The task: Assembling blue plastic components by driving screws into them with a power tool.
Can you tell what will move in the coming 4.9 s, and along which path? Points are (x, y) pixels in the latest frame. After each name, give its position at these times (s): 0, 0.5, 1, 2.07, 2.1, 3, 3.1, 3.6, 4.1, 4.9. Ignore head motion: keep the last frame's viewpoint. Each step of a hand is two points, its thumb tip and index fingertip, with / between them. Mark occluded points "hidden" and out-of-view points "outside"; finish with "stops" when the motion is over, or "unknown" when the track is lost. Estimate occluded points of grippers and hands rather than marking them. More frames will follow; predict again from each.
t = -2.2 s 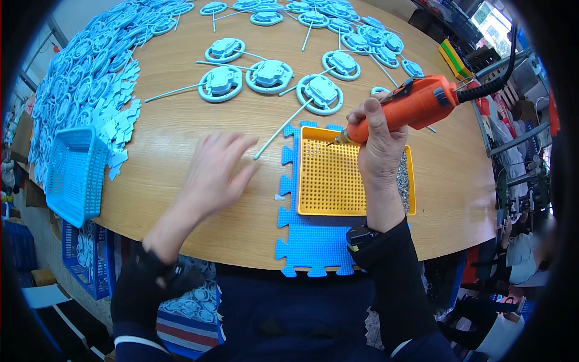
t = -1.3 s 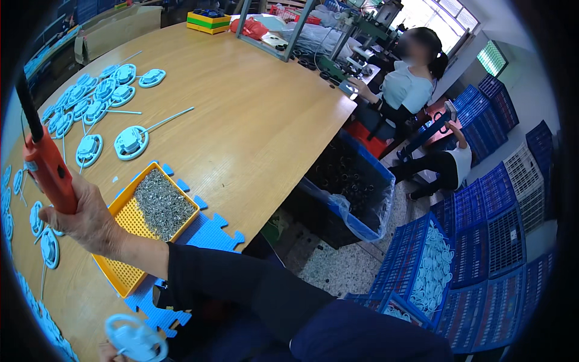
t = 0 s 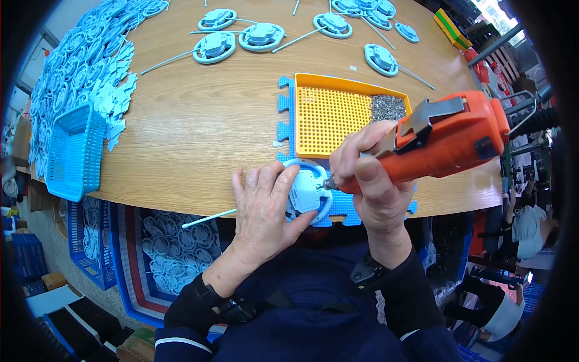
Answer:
orange electric screwdriver: (425, 145) (468, 136) (476, 112) (455, 119) (456, 119) (410, 54) (401, 51) (388, 50) (418, 51) (434, 154)
blue plastic wheel with rod: (304, 190) (212, 239) hidden hidden hidden hidden hidden hidden hidden hidden
blue plastic wheel with rod: (214, 47) (214, 47) (209, 45) (205, 97) (205, 97) (212, 99) (205, 100) (218, 141) (307, 201) (311, 196)
blue plastic wheel with rod: (261, 37) (261, 37) (256, 35) (263, 77) stops
blue plastic wheel with rod: (217, 19) (217, 19) (213, 19) (220, 41) stops
left hand: (309, 214)/(296, 169) (225, 262)/(212, 215) (252, 47)/(236, 18) (268, 127)/(273, 100) (270, 126)/(278, 101) (235, 98)/(230, 70) (232, 100)/(225, 67) (229, 151)/(217, 115) (315, 228)/(304, 174) (315, 215)/(305, 172)
right hand: (356, 164)/(366, 139) (452, 157)/(424, 118) (461, 130)/(438, 103) (444, 124)/(450, 105) (447, 124)/(449, 107) (366, 59)/(373, 47) (352, 56)/(361, 44) (344, 50)/(354, 47) (380, 43)/(381, 37) (358, 182)/(367, 148)

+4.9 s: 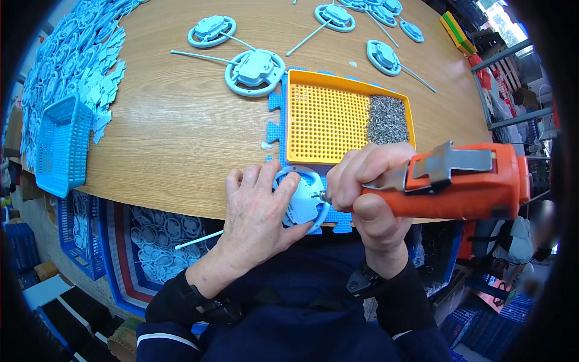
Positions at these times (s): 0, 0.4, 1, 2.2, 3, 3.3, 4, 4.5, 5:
orange electric screwdriver: (439, 183) (437, 89) (390, 43) (425, 226) (441, 93) (395, 52) (415, 56) (418, 150) (416, 152)
blue plastic wheel with rod: (300, 198) (238, 178) (208, 166) (208, 166) (183, 171) (131, 206) hidden hidden hidden
blue plastic wheel with rod: (255, 71) (255, 71) (258, 73) (293, 210) (227, 225) (173, 238) hidden hidden hidden
blue plastic wheel with rod: (212, 31) (212, 31) (212, 31) (212, 31) (212, 31) (212, 31) (248, 173) (297, 202) (296, 202)
left hand: (303, 220)/(295, 176) (238, 199)/(231, 148) (250, 90)/(257, 57) (293, 234)/(298, 190) (233, 249)/(228, 206) (180, 258)/(165, 218) (239, 193)/(241, 142) (293, 221)/(294, 177) (292, 221)/(293, 178)
right hand: (352, 208)/(365, 165) (403, 78)/(396, 67) (347, 30)/(354, 31) (387, 260)/(375, 196) (416, 81)/(394, 66) (356, 39)/(362, 38) (382, 37)/(380, 35) (339, 178)/(343, 136) (326, 180)/(335, 138)

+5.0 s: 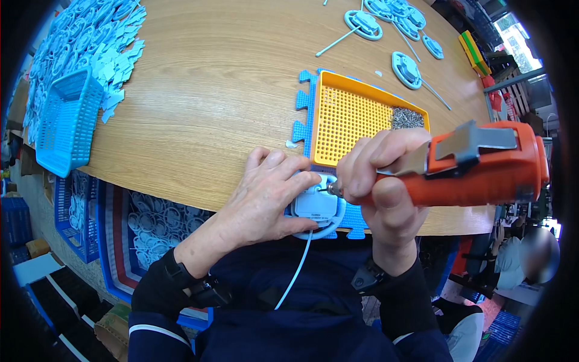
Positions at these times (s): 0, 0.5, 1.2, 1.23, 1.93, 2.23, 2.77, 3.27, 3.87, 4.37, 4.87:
orange electric screwdriver: (452, 170) (458, 165) (500, 161) (501, 160) (513, 179) (494, 173) (488, 172) (487, 169) (495, 143) stops
blue plastic wheel with rod: (317, 205) (302, 202) hidden hidden hidden hidden hidden hidden hidden hidden hidden
blue plastic wheel with rod: hidden hidden hidden hidden hidden (324, 7) (252, 19) (252, 19) (260, 21) (244, 27) (250, 40)
blue plastic wheel with rod: (363, 24) (363, 24) (363, 24) (363, 24) (334, 42) (318, 53) (198, 81) stops
blue plastic wheel with rod: (408, 29) (408, 29) (408, 29) (408, 29) (392, 26) (330, 34) (258, 49) stops
blue plastic wheel with rod: (378, 9) (378, 9) (378, 9) (378, 9) (365, 4) (286, 13) (209, 42) (209, 41) (205, 39) stops
left hand: (310, 223)/(316, 180) (289, 224)/(293, 181) (278, 130)/(293, 76) (314, 105)/(332, 59) (399, 27)/(387, 10) (341, 32)/(330, 16) (222, 31)/(207, 26) (230, 36)/(219, 17) (260, 20)/(264, 6) (241, 27)/(246, 12) (266, 65)/(277, 45)
right hand: (381, 188)/(381, 146) (434, 186)/(408, 142) (500, 159)/(494, 144) (500, 157)/(494, 142) (504, 175)/(502, 165) (491, 159)/(490, 152) (482, 169)/(495, 163) (494, 182)/(505, 178) (487, 191)/(498, 177) (437, 179)/(456, 165) (388, 210)/(401, 196)

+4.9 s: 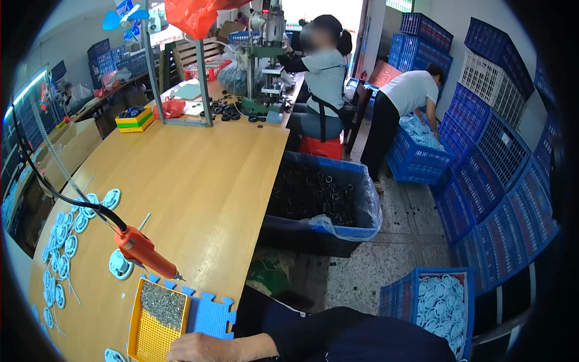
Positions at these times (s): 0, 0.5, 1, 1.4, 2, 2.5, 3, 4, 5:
orange electric screwdriver: (145, 252) (145, 252) (145, 252) (145, 252) (145, 252) (145, 252) (145, 252) (91, 319) (96, 348)
right hand: outside/(175, 361) outside outside outside outside outside (162, 231)/(156, 190) (95, 324)/(87, 312) (98, 348)/(98, 336)

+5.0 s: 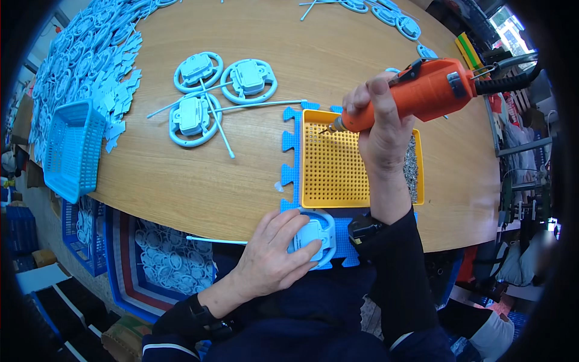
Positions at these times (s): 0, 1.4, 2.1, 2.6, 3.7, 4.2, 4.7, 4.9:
orange electric screwdriver: (409, 95) (434, 339) (440, 277) (448, 283) (406, 88) (407, 348) (354, 349) (339, 344)
blue plastic wheel with rod: (309, 238) (313, 241) (314, 238) (260, 262) hidden hidden hidden hidden
blue plastic wheel with rod: (194, 119) (194, 119) (194, 119) (194, 119) (225, 207) (316, 237) stops
left hand: (311, 265)/(317, 243) (319, 249)/(317, 245) (322, 256)/(317, 217) (267, 283)/(261, 237) (228, 227)/(204, 183) (317, 259)/(315, 220) stops
right hand: (373, 82)/(379, 81) (450, 300)/(417, 244) (376, 277)/(382, 232) (441, 257)/(414, 217) (369, 72)/(378, 71) (448, 318)/(417, 249) (365, 315)/(356, 251) (343, 319)/(350, 255)

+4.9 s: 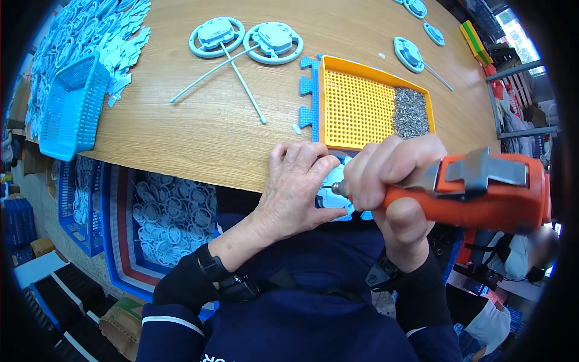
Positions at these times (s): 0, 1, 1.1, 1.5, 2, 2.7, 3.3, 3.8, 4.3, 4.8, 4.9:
orange electric screwdriver: (457, 192) (428, 47) (427, 47) (435, 54) (480, 186) (469, 188) (470, 184) (484, 190) (495, 196) (480, 186) (479, 187)
blue plastic wheel with rod: (273, 43) (273, 43) (276, 40) (280, 69) (332, 187) (332, 187) (330, 188) (336, 186) stops
left hand: (338, 209)/(336, 162) (272, 62)/(257, 23) (281, 48)/(257, 19) (284, 93)/(263, 49) (333, 210)/(327, 167) (334, 212)/(328, 169) (333, 212)/(325, 170) (347, 205)/(347, 187) (353, 212)/(354, 199) (346, 207)/(347, 176) (345, 202)/(346, 178)
right hand: (413, 220)/(398, 160) (402, 28)/(399, 33) (399, 28)/(398, 33) (408, 35)/(402, 40) (470, 204)/(434, 158) (460, 204)/(429, 160) (436, 211)/(420, 166) (500, 219)/(462, 167) (515, 235)/(483, 184) (481, 229)/(439, 168) (459, 239)/(432, 173)

